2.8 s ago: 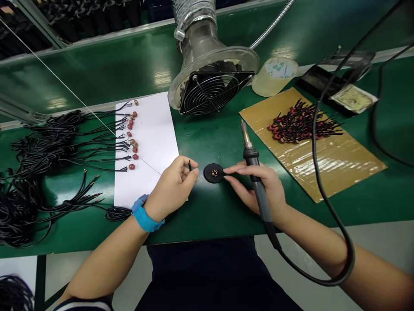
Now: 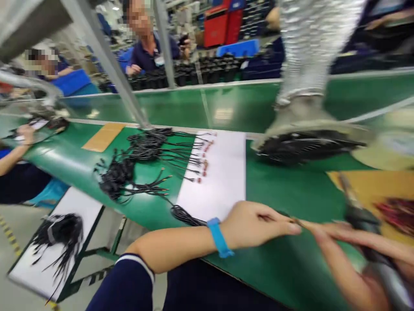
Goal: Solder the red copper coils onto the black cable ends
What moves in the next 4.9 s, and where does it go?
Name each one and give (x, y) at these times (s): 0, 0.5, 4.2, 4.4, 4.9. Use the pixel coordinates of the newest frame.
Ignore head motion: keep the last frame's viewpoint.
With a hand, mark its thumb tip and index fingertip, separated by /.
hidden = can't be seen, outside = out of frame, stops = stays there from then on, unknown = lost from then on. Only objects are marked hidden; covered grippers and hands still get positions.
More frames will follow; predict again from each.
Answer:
soldering iron: hidden (381, 256) outside (370, 262) (341, 243)
bundled black cable: (188, 217) (193, 212) (204, 211) stops
thin solder wire: hidden (214, 137) (224, 148) (225, 146) (230, 142)
left hand: (307, 233)/(299, 231) (286, 218)/(301, 214) (288, 222)/(286, 228) (290, 222)/(287, 225) (287, 220)/(291, 222)

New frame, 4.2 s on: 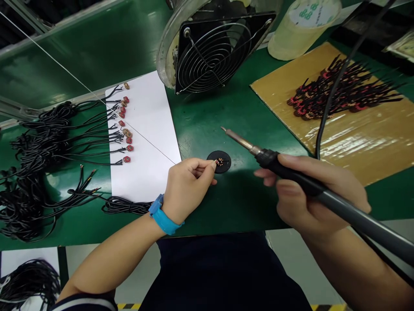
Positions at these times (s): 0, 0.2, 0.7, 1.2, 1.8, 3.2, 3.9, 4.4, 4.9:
soldering iron: (310, 187) (274, 176) (254, 166) (251, 162) (267, 161) (301, 231) (298, 230) (303, 228) (307, 225)
thin solder wire: (113, 111) (111, 108) (117, 97) (117, 94) (111, 100) (117, 100) (119, 103) stops
left hand: (215, 165)/(216, 170) (216, 164)/(217, 167) (213, 165)/(218, 164) (214, 164)/(218, 161) (214, 163)/(203, 161) (215, 167)/(206, 168) stops
right hand: (265, 178)/(270, 154) (240, 161)/(232, 158) (227, 158)/(223, 149) (225, 160)/(222, 147) (232, 160)/(232, 151) (263, 217)/(272, 196) (264, 216)/(270, 195) unknown

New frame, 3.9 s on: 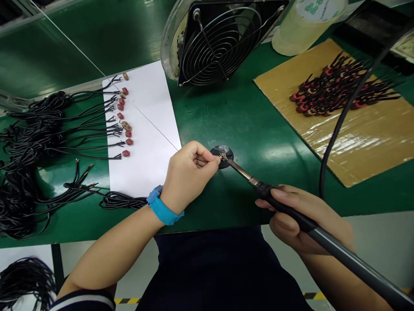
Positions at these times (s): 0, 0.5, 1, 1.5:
soldering iron: (304, 223) (308, 220) (313, 218) (305, 216)
left hand: (220, 160)/(210, 163) (221, 159)/(210, 163) (220, 158)/(209, 162) (212, 156)/(207, 160)

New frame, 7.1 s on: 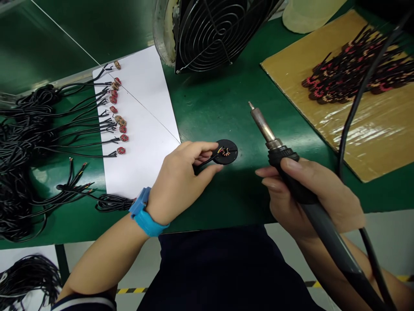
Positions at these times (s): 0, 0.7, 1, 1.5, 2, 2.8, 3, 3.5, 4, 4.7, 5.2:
soldering iron: (305, 197) (307, 197) (276, 182) (253, 172) (246, 171) (267, 161) (257, 158) (261, 166) (276, 174) (281, 176) (302, 199)
bundled black cable: (118, 203) (110, 206) (111, 207) (112, 206) (114, 207) (120, 209) (121, 208) stops
thin solder wire: (119, 84) (112, 75) (102, 79) (118, 66) (121, 63) (106, 73) (107, 70) (105, 78) (109, 81) (109, 76) (111, 77)
left hand: (216, 169)/(218, 148) (203, 146)/(211, 138) (209, 157)/(215, 149) (204, 157)/(211, 153) (204, 156)/(214, 157) (211, 153)/(219, 160) (211, 152)/(217, 161) (214, 153)/(220, 158) (217, 153)/(223, 156) stops
right hand: (257, 179)/(284, 162) (256, 177)/(279, 157) (238, 166)/(241, 157) (225, 160)/(225, 151) (224, 160)/(217, 152) (234, 157)/(235, 144) (226, 157)/(229, 145) (231, 155)/(228, 153) (241, 162)/(242, 156) (242, 157)/(246, 151) unknown

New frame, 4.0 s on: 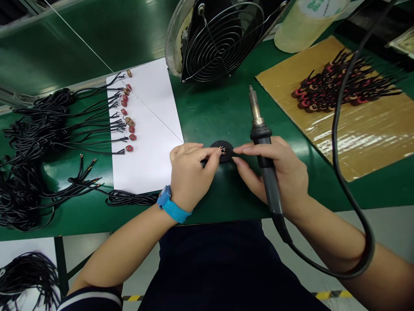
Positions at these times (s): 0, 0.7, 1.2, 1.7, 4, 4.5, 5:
soldering iron: (267, 168) (271, 170) (289, 189) (310, 212) hidden hidden (318, 193)
thin solder wire: (126, 86) (126, 83) (128, 84) (128, 83) (131, 85) (135, 86) (118, 73)
left hand: (216, 152)/(222, 155) (218, 153)/(224, 155) (219, 153)/(224, 156) (219, 152)/(225, 157) (218, 152)/(223, 157) (216, 150)/(221, 163) (197, 135)/(195, 150)

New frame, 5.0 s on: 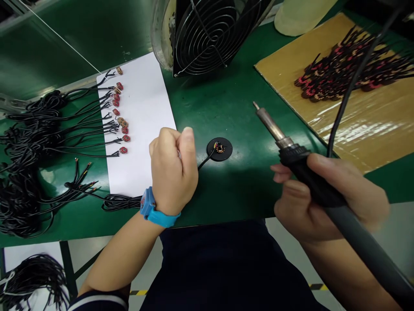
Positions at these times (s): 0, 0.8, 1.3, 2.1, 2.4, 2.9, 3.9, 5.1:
soldering iron: (327, 195) (248, 159) (248, 159) (263, 164) (311, 149) (323, 148) (329, 140) (318, 156)
bundled black cable: (124, 202) (125, 202) (125, 201) (121, 205) (112, 210) (105, 213) (110, 207) (110, 209)
red copper coil: (220, 149) (219, 147) (219, 147) (230, 148) (246, 141) (251, 147) (258, 147) (255, 153)
thin solder wire: (97, 70) (115, 92) (117, 91) (111, 83) (90, 78) (85, 73) (96, 83) (99, 82)
left hand: (191, 134)/(190, 151) (204, 150)/(208, 163) (205, 149)/(202, 166) (208, 154)/(200, 170) (214, 157)/(188, 173) (215, 162)/(182, 182) (222, 168)/(183, 191) (222, 167)/(188, 188)
right hand: (270, 180)/(316, 156) (221, 154)/(225, 146) (221, 155)/(224, 147) (230, 158)/(234, 144) (242, 151)/(253, 131) (236, 157)/(248, 132) (248, 155)/(265, 128) (238, 161)/(243, 138)

